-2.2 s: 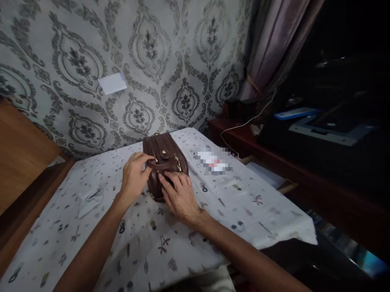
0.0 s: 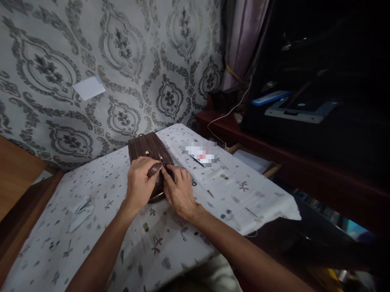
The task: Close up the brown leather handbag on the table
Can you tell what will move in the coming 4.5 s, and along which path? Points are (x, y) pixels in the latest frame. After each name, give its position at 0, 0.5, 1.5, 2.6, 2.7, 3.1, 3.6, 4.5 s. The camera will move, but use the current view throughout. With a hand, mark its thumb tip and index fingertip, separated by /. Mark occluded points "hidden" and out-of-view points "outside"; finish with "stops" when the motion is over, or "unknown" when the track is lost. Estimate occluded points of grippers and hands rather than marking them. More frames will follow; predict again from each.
left hand: (158, 165)/(162, 166) (160, 171)/(165, 172) (135, 175)/(140, 175) (139, 182)/(146, 180) (140, 181)/(145, 180) (142, 184)/(147, 184) (141, 181)/(142, 186) (151, 187)/(152, 182)
right hand: (167, 181)/(160, 166) (167, 182)/(160, 170) (155, 196)/(144, 184) (156, 194)/(145, 183) (156, 194)/(144, 183) (156, 195)/(144, 184) (160, 193)/(149, 186) (163, 191)/(150, 181)

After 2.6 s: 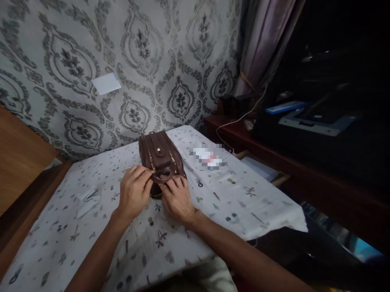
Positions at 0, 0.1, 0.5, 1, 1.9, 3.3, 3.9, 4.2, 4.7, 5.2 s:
left hand: (151, 176)/(156, 175) (151, 175)/(156, 175) (153, 179)/(157, 179) (152, 176)/(152, 180) (161, 183)/(162, 178) (172, 159)/(169, 162) stops
right hand: (164, 190)/(154, 178) (164, 190)/(154, 178) (164, 191)/(153, 179) (168, 189)/(159, 181) (172, 187)/(161, 176) (179, 180)/(169, 172) (177, 181)/(169, 178) (176, 180)/(169, 176) (176, 178)/(173, 175) (175, 176)/(174, 176)

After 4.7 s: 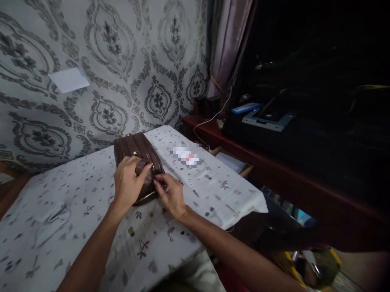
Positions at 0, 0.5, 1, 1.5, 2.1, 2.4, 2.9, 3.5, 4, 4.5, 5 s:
left hand: (149, 162)/(147, 167) (149, 163)/(146, 167) (148, 163)/(146, 167) (148, 162)/(146, 167) (148, 162)/(147, 167) (149, 162)/(147, 166) (151, 165)/(151, 165) (152, 173)/(155, 168) (151, 175)/(155, 170) (151, 177)/(157, 171) (151, 180)/(158, 173)
right hand: (155, 181)/(152, 178) (154, 180)/(154, 179) (153, 178)/(164, 172) (149, 181)/(163, 172) (153, 178)/(155, 168) (152, 179)/(149, 168) (153, 179)/(150, 166) (154, 179)/(153, 166) (154, 179)/(157, 165) stops

